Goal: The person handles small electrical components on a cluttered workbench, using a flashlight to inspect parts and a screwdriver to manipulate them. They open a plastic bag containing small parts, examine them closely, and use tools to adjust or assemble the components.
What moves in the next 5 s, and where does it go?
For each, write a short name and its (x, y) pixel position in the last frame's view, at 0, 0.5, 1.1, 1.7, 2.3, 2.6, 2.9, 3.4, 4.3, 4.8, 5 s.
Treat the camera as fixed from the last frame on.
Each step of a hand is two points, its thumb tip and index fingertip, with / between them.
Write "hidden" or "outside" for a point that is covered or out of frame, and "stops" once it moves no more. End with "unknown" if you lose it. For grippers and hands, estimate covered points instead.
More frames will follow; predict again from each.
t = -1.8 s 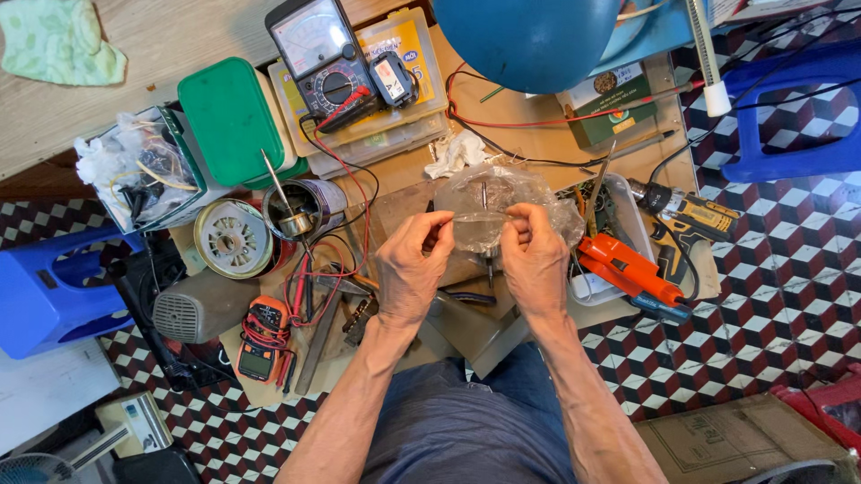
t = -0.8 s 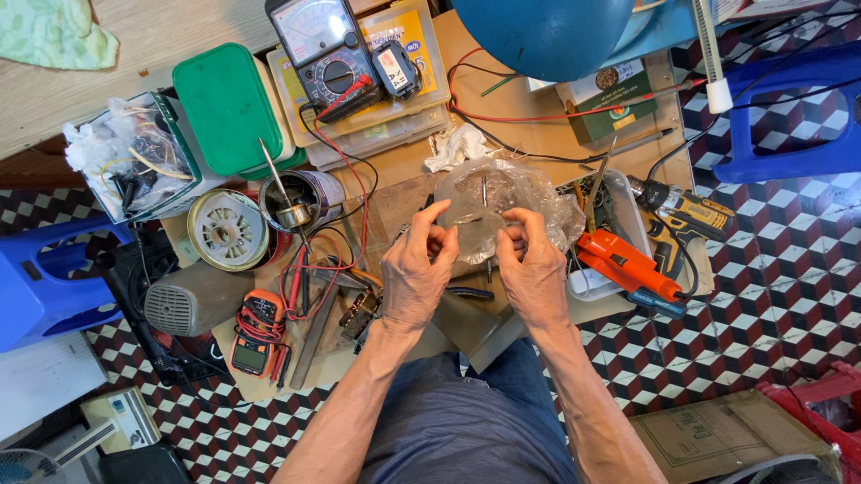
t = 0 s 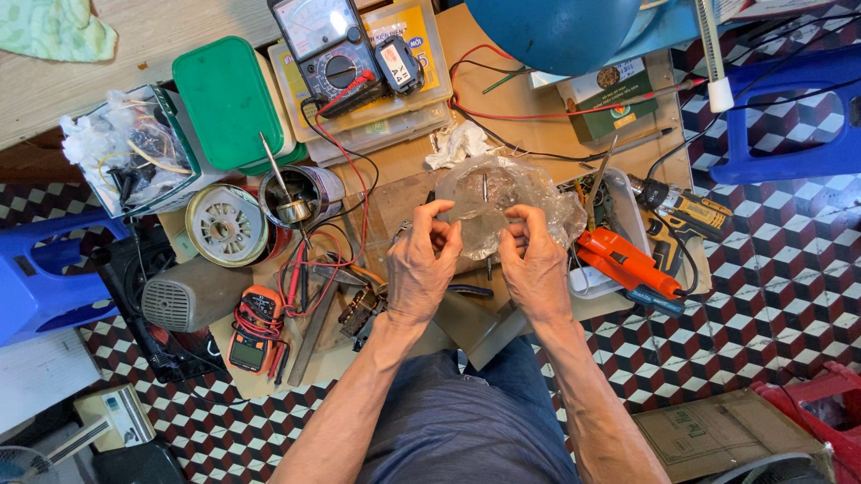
clear plastic bag: (506, 203) (509, 204) (507, 205) (510, 201) (507, 208) (496, 215) (500, 220) stops
left hand: (457, 227)/(446, 204) (453, 228)/(441, 204) (459, 237)/(446, 207) (463, 238)/(453, 208) (463, 245)/(468, 232) (467, 215)/(487, 208) (462, 213)/(483, 196) (484, 233)/(490, 203) (484, 223)/(500, 209) (485, 216)/(494, 208) (483, 215)/(493, 207)
right hand: (503, 231)/(510, 211) (502, 231)/(509, 209) (507, 233)/(516, 211) (477, 246)/(480, 242) (491, 216)/(497, 182) (487, 224)/(495, 185) (531, 218)/(533, 188) (548, 204)/(523, 204) (529, 221)/(517, 206) (516, 227)/(506, 213) (515, 224)/(509, 210)

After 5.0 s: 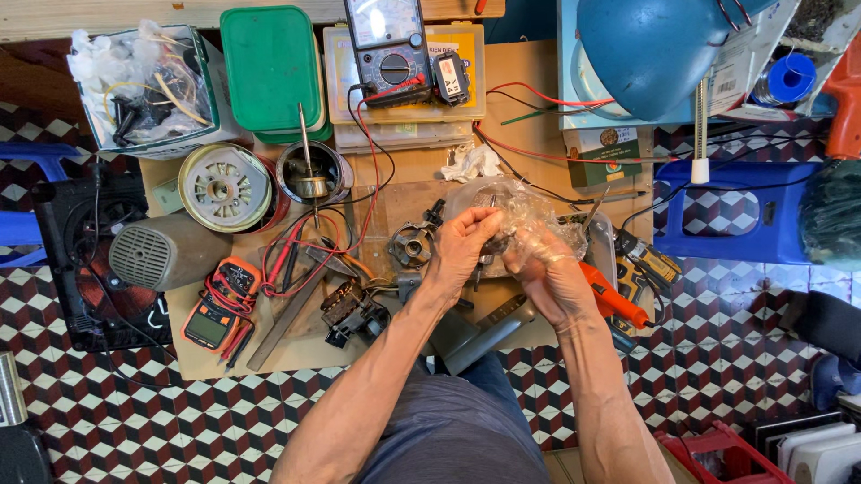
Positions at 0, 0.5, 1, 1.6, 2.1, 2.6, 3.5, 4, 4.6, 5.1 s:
clear plastic bag: (518, 226) (521, 223) (520, 223) (520, 226) (518, 227) (511, 220) (578, 230) stops
small metal bushing: hidden hidden hidden hidden hidden hidden (544, 200) (590, 158) (575, 149) (577, 149)
left hand: (497, 219)/(502, 215) (505, 224)/(507, 218) (501, 225)/(513, 206) (503, 235)/(513, 211) (512, 240)/(516, 223) (468, 218)/(474, 216) (548, 212)/(553, 184) (595, 169)/(586, 140) (577, 159)/(574, 129) (575, 156)/(579, 133)
right hand: (526, 231)/(519, 219) (526, 234)/(520, 221) (527, 241)/(520, 234) (544, 231)/(531, 220) (539, 234)/(528, 222) (528, 233)/(518, 230) (563, 195)/(549, 187) (566, 211)/(556, 205) (561, 218)/(552, 213) (556, 216)/(545, 215)

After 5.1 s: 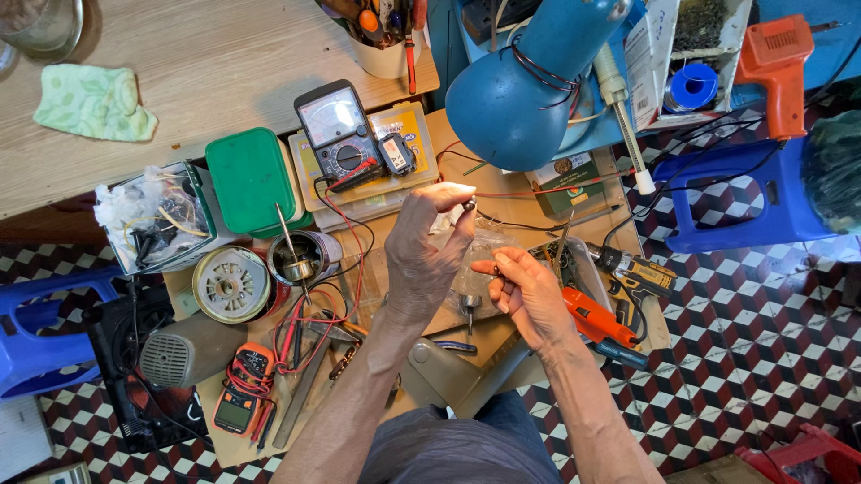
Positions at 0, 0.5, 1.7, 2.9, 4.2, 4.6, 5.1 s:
small metal bushing: (468, 206) (466, 206) (491, 252) (489, 226) (451, 247) hidden hidden
small metal bushing: (495, 270) (493, 272) hidden (512, 284) (495, 244) hidden hidden
left hand: (472, 210)/(463, 194) (468, 211)/(461, 194) (494, 260)/(487, 242) (492, 240)/(483, 214) (460, 255)/(447, 244) (424, 254)/(431, 256) (404, 280)/(409, 280)
right hand: (505, 255)/(498, 256) (502, 256)/(495, 257) (505, 233)/(478, 234) (521, 247)/(495, 255) (488, 250)/(496, 208) (504, 260)/(509, 258) (508, 315)/(506, 317)

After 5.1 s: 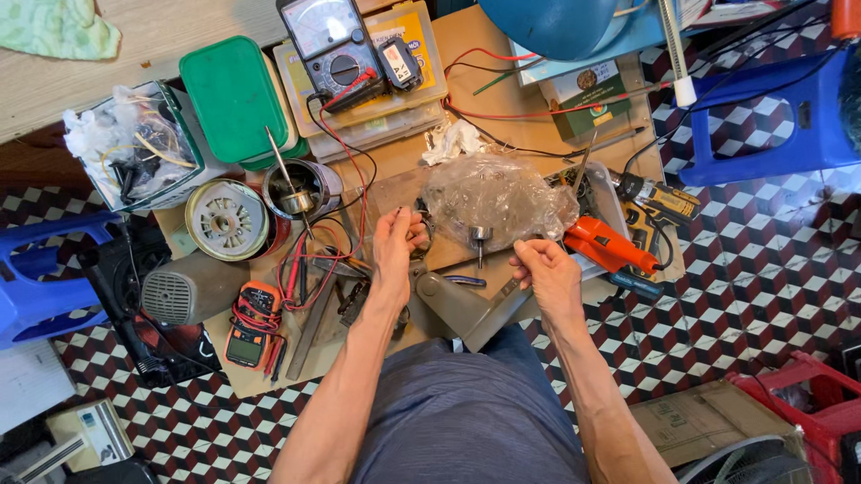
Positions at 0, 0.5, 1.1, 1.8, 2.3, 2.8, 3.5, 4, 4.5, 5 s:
black headlamp flashlight: (398, 63) (398, 63) (398, 63) (398, 63) (398, 63) (398, 63) (398, 63) (399, 103) (522, 193) (531, 180)
small metal bushing: hidden hidden hidden (514, 168) (501, 176) hidden hidden hidden (425, 289) hidden
small metal bushing: hidden hidden hidden (555, 163) (547, 181) hidden hidden hidden (431, 320) hidden
left hand: (406, 211)/(411, 212) (439, 217)/(440, 218) (445, 210)/(443, 207) (521, 180)/(506, 151) (511, 189)/(501, 160) (493, 249)/(506, 232) (398, 313)/(399, 298) (349, 343)/(362, 322) (406, 307)/(425, 278) (487, 267)/(476, 238)
right hand: (521, 246)/(518, 248) (521, 257)/(518, 259) (516, 234)/(516, 221) (541, 179)/(617, 117) (538, 190)/(585, 148) (530, 267)/(543, 219) (435, 196)/(443, 144) (402, 111)/(394, 101) (553, 224)/(536, 200) (596, 206)/(572, 198)

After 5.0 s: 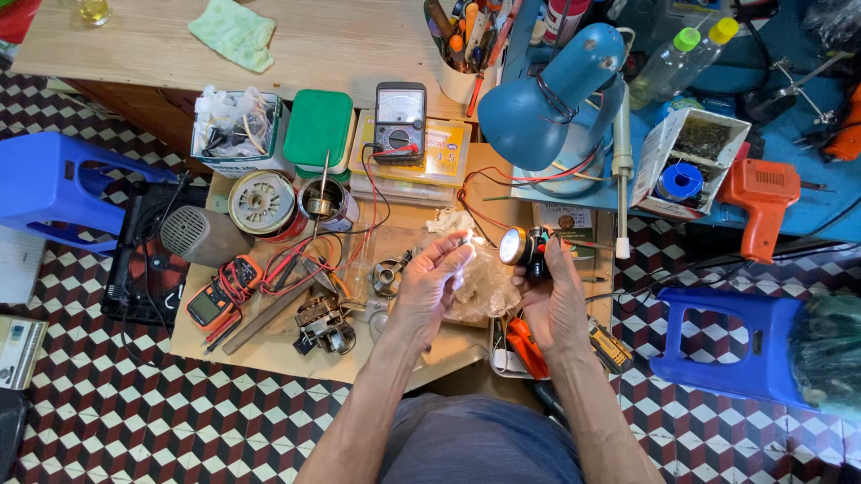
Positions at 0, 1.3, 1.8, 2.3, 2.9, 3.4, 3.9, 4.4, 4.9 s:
left hand: (465, 251)/(467, 237) (507, 254)/(493, 241) (503, 254)/(502, 226) (505, 253)/(502, 228) (504, 249)/(499, 230) (507, 249)/(499, 231) (516, 247)/(498, 235) (513, 242)/(500, 223) (508, 243)/(498, 223)
right hand: (556, 245)/(544, 243) (559, 244)/(536, 248) (558, 243)/(536, 245) (557, 243)/(536, 247) (550, 244)/(530, 247) (548, 244)/(530, 247) (544, 245)/(521, 248) stops

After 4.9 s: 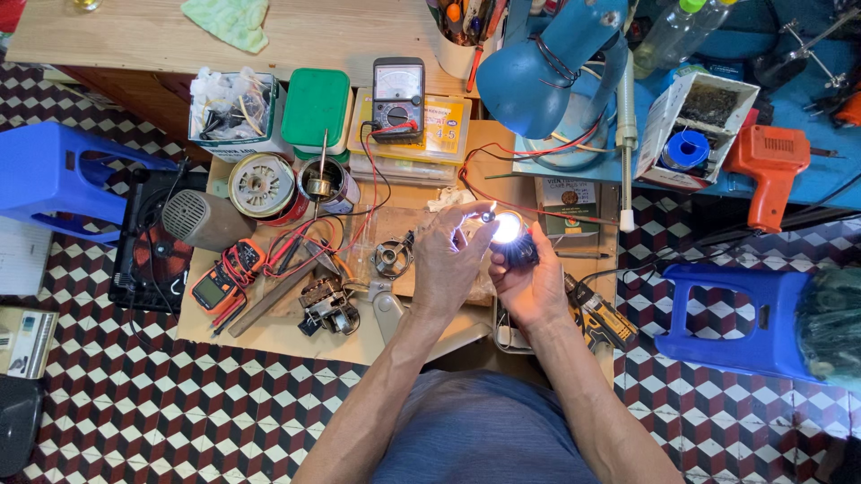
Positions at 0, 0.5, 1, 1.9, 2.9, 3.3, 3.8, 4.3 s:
black headlamp flashlight: (513, 238) (511, 237) (513, 234) (531, 254) (530, 226) (531, 232) (520, 233) (519, 232)
small metal bushing: (487, 216) (483, 217) (481, 218) hidden (388, 221) stops
small metal bushing: hidden hidden hidden hidden (443, 218) (470, 219) (495, 213) (494, 212)
left hand: (496, 226)/(486, 206) (489, 228)/(485, 205) (484, 230)/(488, 208) (391, 222)/(389, 212) (432, 211)/(446, 205) (464, 226)/(470, 209) (500, 224)/(493, 203) (500, 224)/(495, 202)
right hand: (537, 224)/(514, 227) (536, 223)/(511, 226) (543, 217)/(519, 223) (558, 241)/(542, 246) (558, 215)/(543, 222) (562, 218)/(544, 224) (547, 216)/(528, 223) (545, 214)/(526, 222)

